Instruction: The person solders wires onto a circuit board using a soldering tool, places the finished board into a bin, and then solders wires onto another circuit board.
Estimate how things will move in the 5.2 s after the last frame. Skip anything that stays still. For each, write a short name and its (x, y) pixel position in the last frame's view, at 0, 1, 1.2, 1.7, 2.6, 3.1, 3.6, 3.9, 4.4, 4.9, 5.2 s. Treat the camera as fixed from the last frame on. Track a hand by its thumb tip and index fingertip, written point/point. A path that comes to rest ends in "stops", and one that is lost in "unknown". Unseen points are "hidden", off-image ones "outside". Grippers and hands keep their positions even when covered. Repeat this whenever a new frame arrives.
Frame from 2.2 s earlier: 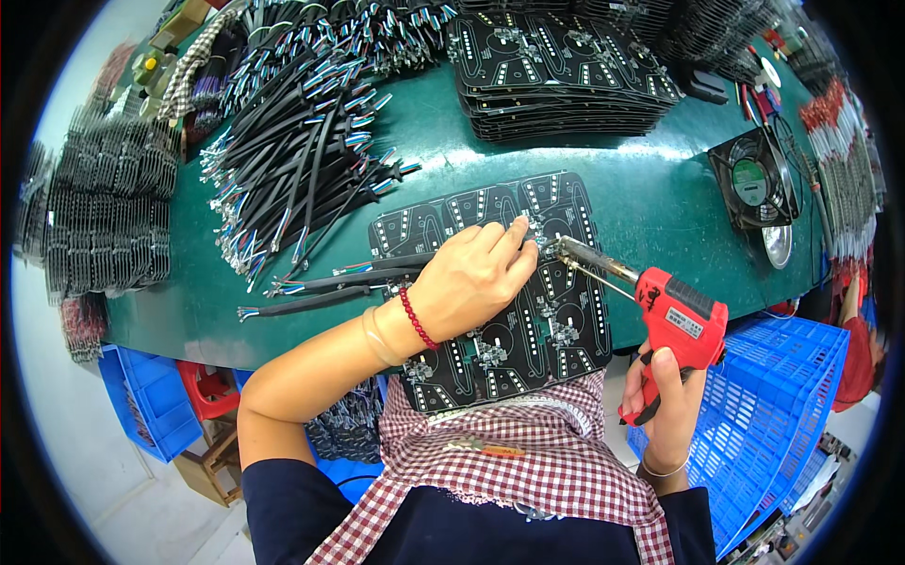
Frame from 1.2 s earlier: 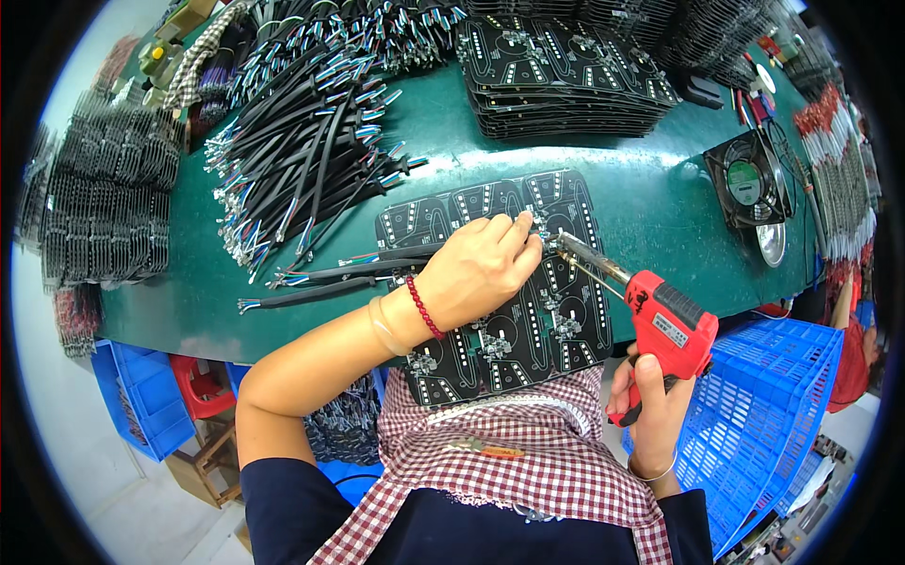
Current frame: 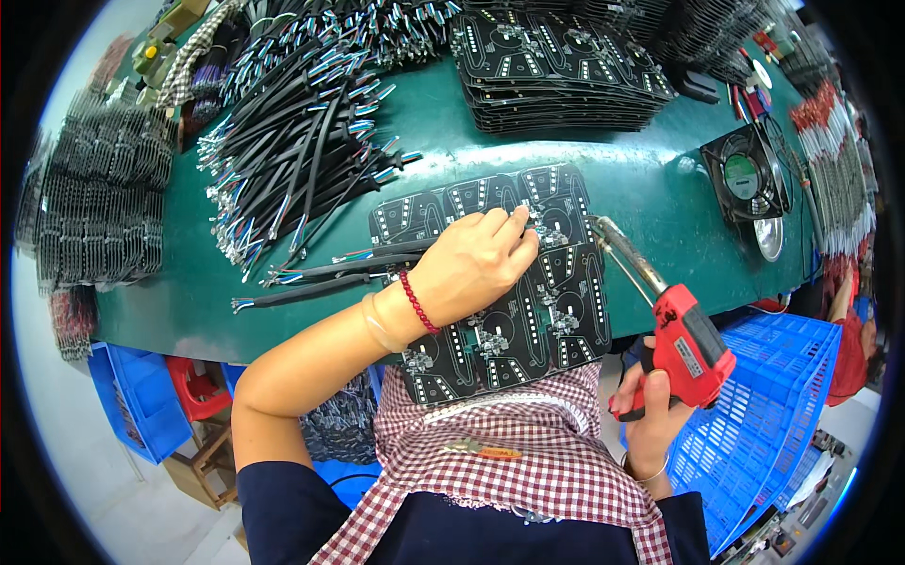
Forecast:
red soldering gun: (680, 332) (646, 328) (648, 329) (647, 328) (640, 331) (664, 334) (701, 317) (706, 324) (716, 341) (604, 372) (569, 380)
black sleeved cable with colored wires: hidden hidden hidden hidden hidden hidden hidden hidden (295, 138) (325, 367) (329, 362)
left hand: (508, 258)/(527, 235) (507, 261)/(528, 234) (508, 261)/(528, 234) (508, 261)/(527, 235) (509, 260)/(527, 235) (509, 261)/(527, 234) (364, 161)/(361, 151) (380, 156)/(371, 154) (331, 120)/(338, 104) (372, 360)/(398, 345) (380, 359)/(402, 344)
right hand: (650, 368)/(645, 343) (622, 367)/(611, 357) (627, 369)/(623, 345) (624, 368)/(622, 345) (616, 370)/(614, 354) (639, 372)/(635, 341) (680, 353)/(671, 323) (687, 360)/(675, 330) (698, 377)/(683, 342) (598, 421)/(579, 381) (557, 425)/(550, 393)

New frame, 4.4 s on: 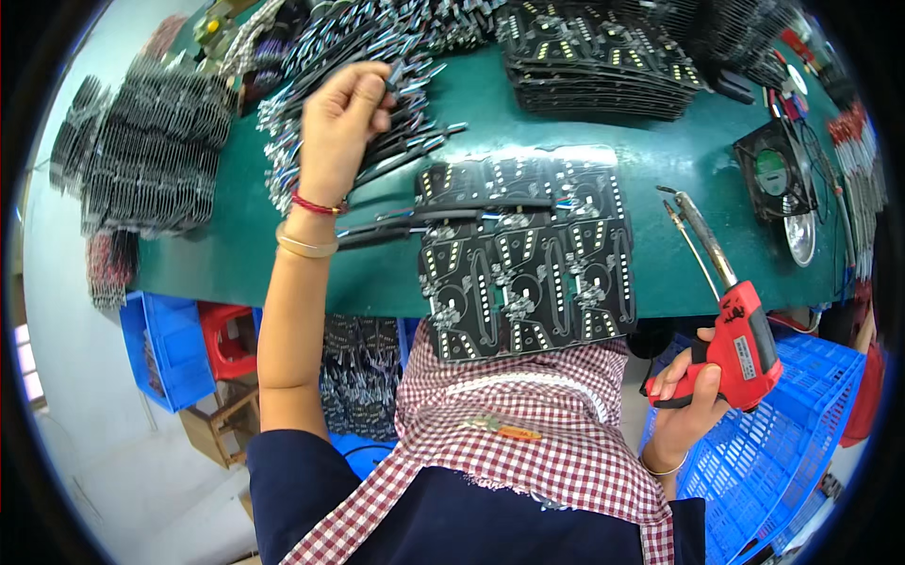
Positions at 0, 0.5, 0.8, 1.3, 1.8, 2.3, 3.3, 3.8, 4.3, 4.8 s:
red soldering gun: (738, 328) (626, 348) (591, 355) (590, 363) stops
black sleeved cable with colored wires: (353, 102) (363, 315) (372, 311) stops
left hand: (387, 88)/(393, 76) (403, 315)/(430, 299) (411, 315)/(434, 300) (418, 316)/(436, 301) (420, 319)/(438, 301) (423, 318)/(439, 301) stops
right hand: (718, 361)/(706, 328) (615, 395)/(601, 359) (574, 399)/(571, 369) (568, 403)/(570, 383) (572, 411)/(577, 378) (569, 406)/(567, 390) (568, 408)/(568, 396) (575, 412)/(579, 379) (572, 411)/(577, 375) (573, 409)/(573, 389)

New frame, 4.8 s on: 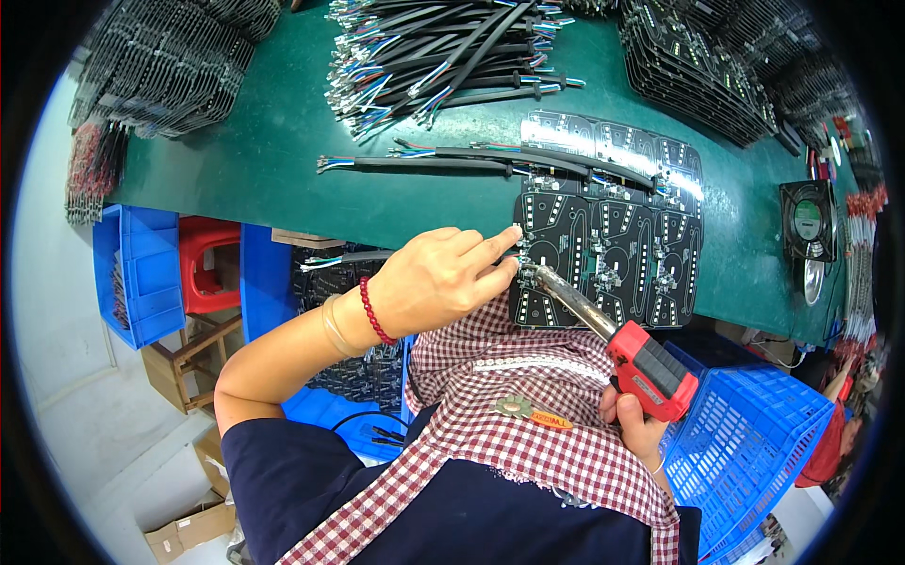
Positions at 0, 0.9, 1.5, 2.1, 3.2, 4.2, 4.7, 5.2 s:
red soldering gun: (641, 359) (706, 344) (721, 339) (730, 337) (684, 366) (677, 371) (670, 372) (669, 370)
left hand: (486, 277)/(505, 262) (510, 52)/(503, 23) (524, 9)/outside (555, 78)/(565, 62) (540, 280)/(578, 263) stops
right hand: (621, 398)/(614, 378) (687, 381)/(676, 345) (704, 377)/(692, 341) (715, 369)/(701, 339) (673, 403)/(660, 369) (658, 405)/(647, 390) (646, 405)/(640, 402) (649, 404)/(641, 386)

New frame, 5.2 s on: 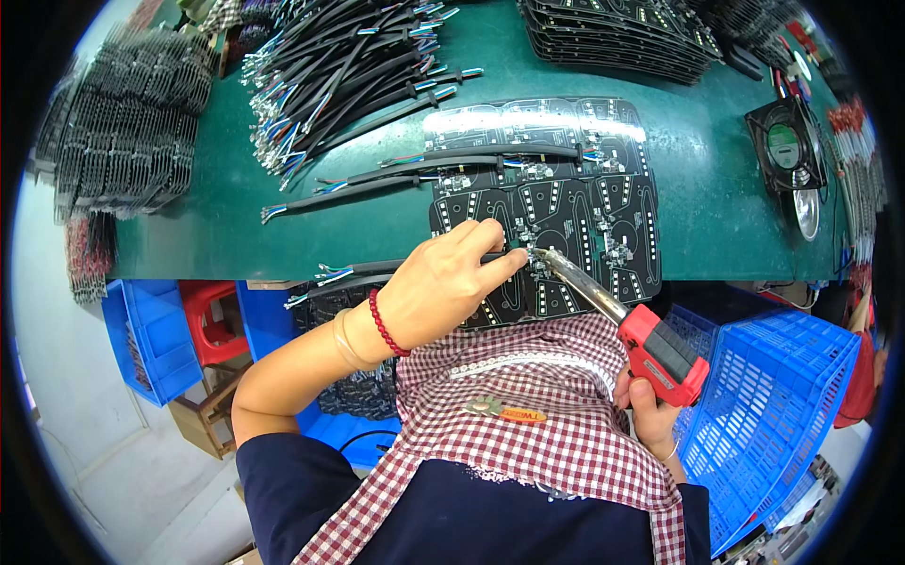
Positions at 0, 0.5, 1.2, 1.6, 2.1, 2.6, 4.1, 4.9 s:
red soldering gun: (651, 343) (662, 345) (654, 347) (655, 349) (663, 337) (668, 329) (670, 330) (661, 331)
right hand: (631, 384)/(625, 365) (646, 386)/(637, 352) (627, 385)/(624, 385) (630, 388)/(630, 369) (650, 378)/(644, 353) (657, 368)/(649, 344) (660, 369)/(650, 342) (648, 370)/(641, 350)

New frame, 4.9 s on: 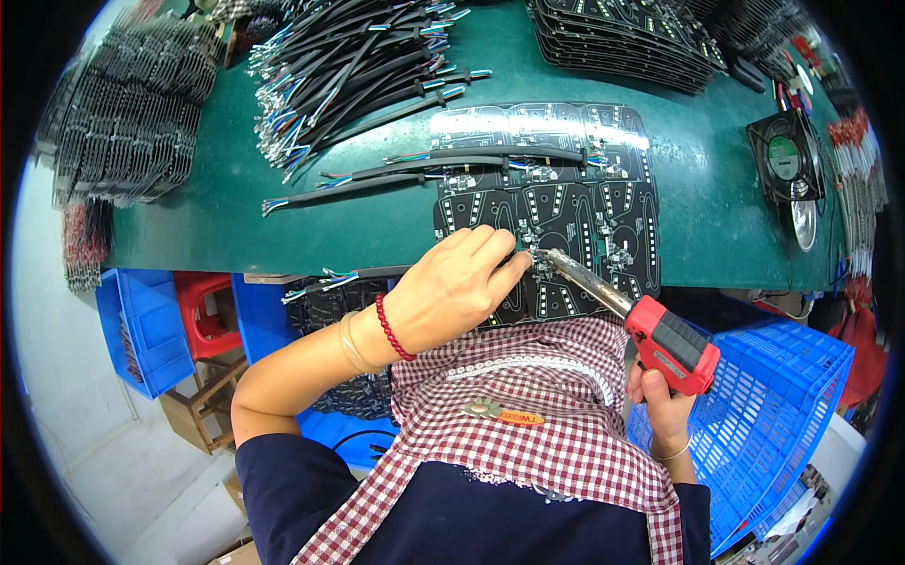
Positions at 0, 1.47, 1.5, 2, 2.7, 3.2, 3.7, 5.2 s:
red soldering gun: (659, 336) (661, 339) (661, 339) (658, 341) (656, 344) (681, 342) (699, 334) (724, 343)
black sleeved cable with colored wires: (423, 267) (423, 265) (423, 265) (422, 265) (422, 266) (422, 267) (423, 270) (492, 247)
left hand: (495, 281)/(526, 257) (496, 281)/(527, 256) (496, 281)/(528, 256) (498, 282)/(529, 255) (501, 284)/(529, 257) (499, 286)/(527, 257) (484, 279)/(526, 259) (550, 256)/(595, 240)
right hand: (645, 374)/(639, 355) (645, 377)/(640, 346) (645, 377)/(639, 347) (643, 382)/(637, 352) (633, 383)/(631, 372) (660, 383)/(650, 349) (685, 371)/(671, 336) (715, 375)/(696, 344)

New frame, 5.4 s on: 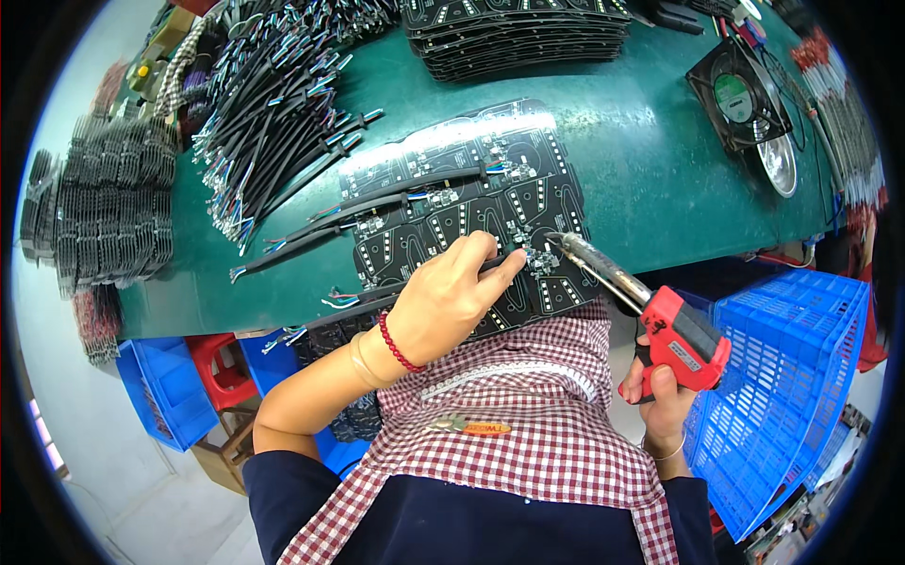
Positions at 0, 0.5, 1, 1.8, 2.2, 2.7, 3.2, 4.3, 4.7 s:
red soldering gun: (673, 328) (653, 340) (650, 339) (661, 340) (656, 342) (653, 343) (653, 344) (657, 340) (661, 337)
right hand: (663, 370)/(647, 336) (635, 379)/(626, 363) (630, 379)/(627, 356) (643, 381)/(646, 339) (634, 382)/(634, 354) (633, 384)/(635, 349) (635, 384)/(639, 344) (643, 378)/(637, 363) (649, 378)/(642, 348)

